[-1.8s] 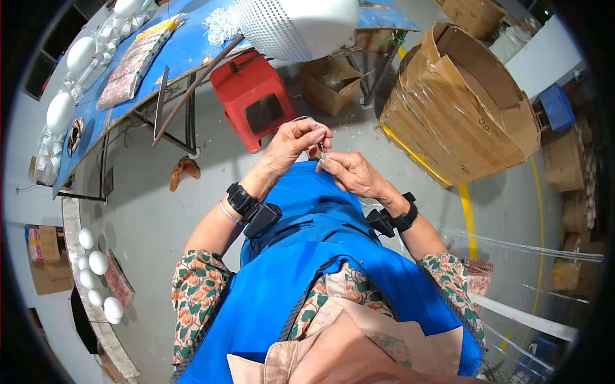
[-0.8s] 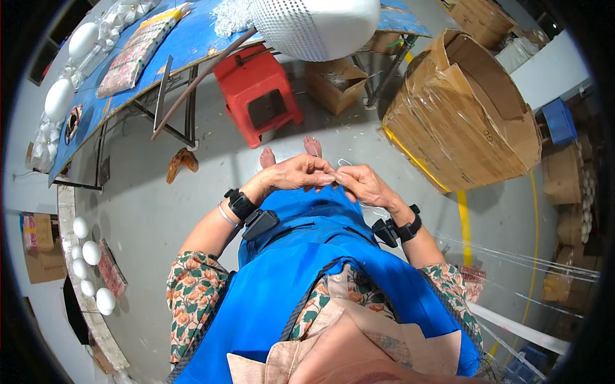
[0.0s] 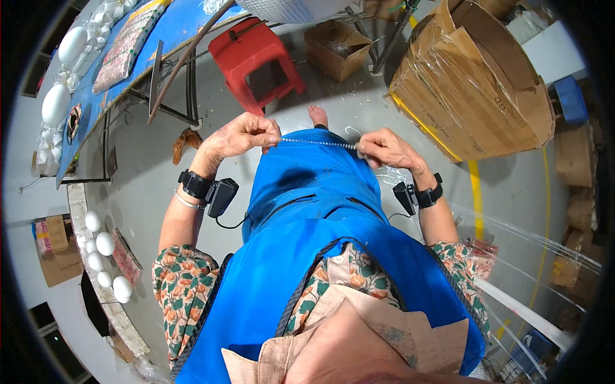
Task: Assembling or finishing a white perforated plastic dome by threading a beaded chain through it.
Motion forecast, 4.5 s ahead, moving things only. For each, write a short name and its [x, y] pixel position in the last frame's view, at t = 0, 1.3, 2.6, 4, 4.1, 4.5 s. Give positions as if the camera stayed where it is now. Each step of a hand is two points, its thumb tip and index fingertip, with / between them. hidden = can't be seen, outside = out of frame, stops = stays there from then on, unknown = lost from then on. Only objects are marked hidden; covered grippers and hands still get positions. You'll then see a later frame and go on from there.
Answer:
white dome with rows of beads: [293, 6] [293, 6] [293, 6] outside stops
silver beaded chain: [317, 143] [480, 365] [479, 196] [298, 7] [301, 3] [295, 3]
left hand: [278, 140]/[275, 149] [266, 53]/[269, 51] [280, 38]/outside [286, 14]/outside [284, 8]/outside outside
right hand: [359, 148]/[365, 160] [455, 313]/[467, 294] [468, 334]/[474, 293] [304, 13]/[294, 13] [306, 13]/[294, 15] [301, 7]/[292, 6]

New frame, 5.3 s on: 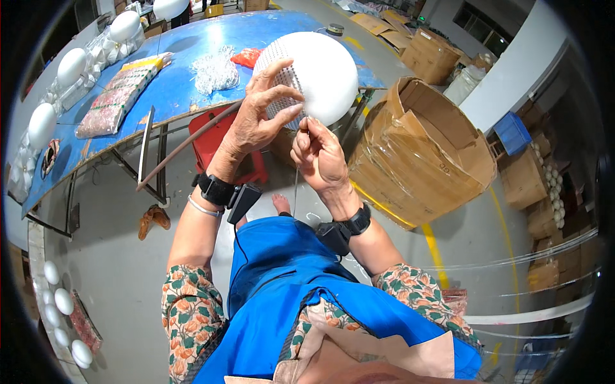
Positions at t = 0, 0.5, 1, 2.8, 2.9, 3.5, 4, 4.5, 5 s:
white dome with rows of beads: [307, 79] [313, 78] [318, 77] [314, 82] [313, 81] [304, 86] stops
silver beaded chain: [304, 115] [298, 115] [288, 113] [298, 110] [299, 114] [313, 163] [324, 160] [322, 149] [326, 145]
left hand: [297, 112]/[300, 102] [295, 111]/[294, 105] [287, 105]/[287, 101] [291, 89]/[282, 55] [291, 88]/[281, 54] [284, 66]/[267, 40] [289, 61]/[276, 46] [284, 52]/[276, 53] [278, 49]/[271, 50]
right hand: [315, 121]/[303, 127] [307, 117]/[297, 124] [291, 119]/[284, 120] [302, 117]/[296, 127] [305, 126]/[300, 136] [329, 207]/[324, 212] [335, 195]/[331, 203] [335, 174]/[330, 183] [341, 172]/[334, 178]

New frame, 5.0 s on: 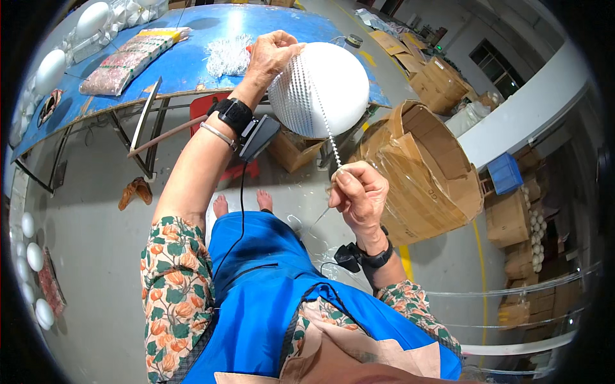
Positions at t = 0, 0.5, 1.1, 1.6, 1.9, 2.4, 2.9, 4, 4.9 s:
white dome with rows of beads: [318, 90] [321, 91] [319, 86] [315, 83] [313, 77] [315, 74] [314, 78] [317, 78] [311, 81]
silver beaded chain: [332, 144] [327, 150] [317, 141] [328, 157] [328, 144] [329, 132] [344, 146] [339, 132] [333, 101]
left hand: [304, 46]/[296, 46] [304, 46]/[296, 48] [300, 46]/[287, 45] [284, 37]/[280, 52] [283, 39]/[278, 46] [281, 47]/[279, 53] [289, 41]/[280, 48] [294, 53]/[281, 51] [286, 54]/[278, 45]
right hand: [343, 172]/[334, 177] [333, 173]/[326, 181] [323, 161]/[316, 167] [340, 197]/[333, 203] [341, 177]/[332, 184] [339, 151]/[331, 157] [361, 182]/[354, 189] [348, 148]/[342, 155] [342, 115]/[333, 121]

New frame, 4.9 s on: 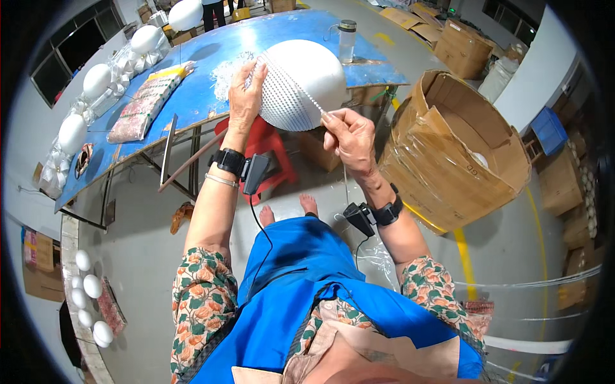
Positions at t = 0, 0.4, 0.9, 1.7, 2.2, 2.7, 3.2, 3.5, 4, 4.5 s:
silver beaded chain: [314, 104] [307, 99] [317, 115] [325, 147] [322, 139] [322, 151] [326, 160] [323, 158] [326, 147] [326, 157]
left hand: [264, 69]/[256, 62] [258, 64]/[255, 65] [269, 74]/[254, 65] [277, 73]/[265, 66] [281, 84]/[262, 70] [272, 68]/[265, 68] [285, 69]/[271, 65] [288, 80]/[274, 66] [286, 72]/[276, 66] [284, 71]/[270, 60]
right hand: [327, 115]/[322, 123] [318, 111]/[313, 120] [329, 129]/[323, 138] [335, 167]/[330, 173] [330, 155]/[325, 162] [334, 178]/[329, 185] [337, 192]/[332, 199] [331, 186]/[327, 192] [334, 164]/[329, 171] [334, 185]/[331, 192]

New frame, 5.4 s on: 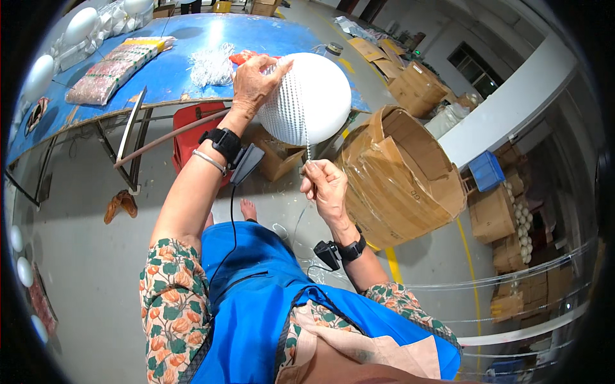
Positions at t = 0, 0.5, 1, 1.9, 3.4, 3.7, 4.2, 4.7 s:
silver beaded chain: [308, 151] [308, 146] [311, 167] [313, 157] [311, 141] [307, 139] [301, 134] [302, 129]
left hand: [290, 65]/[277, 65] [294, 82]/[277, 64] [286, 58]/[273, 56] [282, 58]/[273, 55] [272, 62]/[264, 57] [269, 59]/[263, 64] [266, 65]/[261, 58] [268, 67]/[257, 60]
right hand: [312, 164]/[304, 171] [310, 151]/[303, 158] [317, 197]/[311, 203] [320, 175]/[312, 182] [318, 162]/[310, 165] [313, 152]/[305, 157] [305, 149]/[298, 153] [307, 137]/[299, 143]

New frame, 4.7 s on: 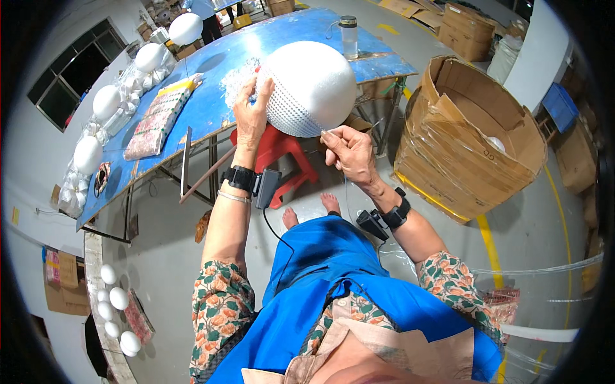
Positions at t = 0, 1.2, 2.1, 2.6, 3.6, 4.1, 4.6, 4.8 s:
silver beaded chain: [319, 128] [338, 136] [322, 120] [323, 120] [321, 111] [332, 132] [343, 150] [341, 150]
left hand: [264, 82]/[258, 77] [254, 70]/[250, 71] [256, 67]/[255, 70] [256, 67]/[258, 75] [272, 78]/[253, 76] [270, 80]/[253, 69] [267, 66]/[261, 77] [264, 70]/[261, 79]
right hand: [326, 135]/[322, 142] [352, 152]/[347, 158] [328, 126]/[326, 133] [330, 126]/[328, 134] [325, 117]/[323, 124] [348, 147]/[347, 156] [359, 173]/[356, 182] [354, 170]/[352, 179]

